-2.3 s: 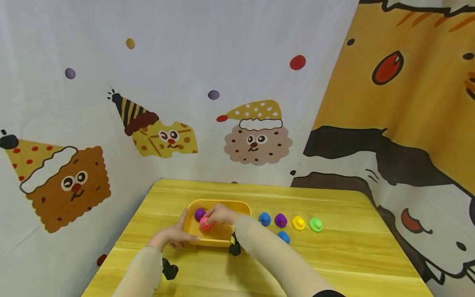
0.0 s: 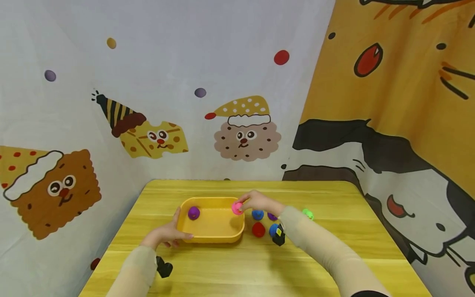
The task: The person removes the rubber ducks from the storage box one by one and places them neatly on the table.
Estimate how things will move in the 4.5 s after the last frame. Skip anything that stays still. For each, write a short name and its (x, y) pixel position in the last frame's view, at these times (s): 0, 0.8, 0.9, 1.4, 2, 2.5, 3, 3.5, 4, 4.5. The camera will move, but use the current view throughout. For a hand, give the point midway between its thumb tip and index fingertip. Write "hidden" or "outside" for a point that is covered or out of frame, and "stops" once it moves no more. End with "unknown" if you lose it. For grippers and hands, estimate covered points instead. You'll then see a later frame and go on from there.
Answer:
pink rubber duck: (237, 208) (255, 210) (257, 210) (266, 213) (279, 218) (285, 222) (290, 226) (293, 230) stops
right hand: (238, 208) (256, 209) (258, 209) (268, 212) (280, 216) (287, 222) (292, 225) (295, 230) (294, 232) (294, 226)

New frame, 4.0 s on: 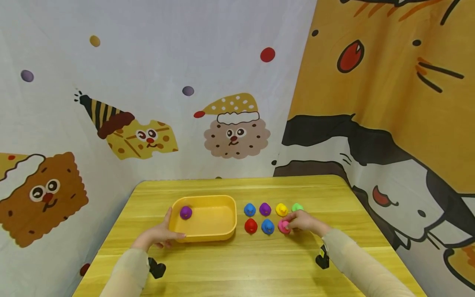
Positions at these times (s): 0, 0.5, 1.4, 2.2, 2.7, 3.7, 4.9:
right hand: (286, 227) (285, 220) (239, 202) (203, 202) (188, 207) (184, 216) (183, 218)

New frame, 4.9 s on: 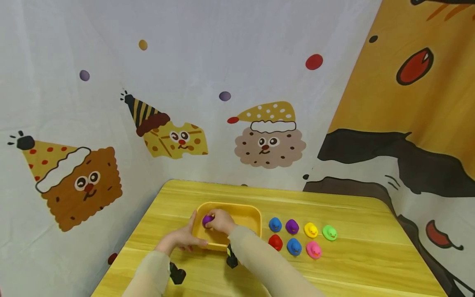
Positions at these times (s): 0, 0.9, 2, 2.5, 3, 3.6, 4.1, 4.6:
purple rubber duck: (208, 221) (213, 211) (222, 204) (229, 202) (243, 201) (265, 203) (293, 210) (320, 224)
right hand: (207, 223) (212, 212) (220, 206) (228, 203) (243, 202) (267, 203) (295, 210) (323, 225)

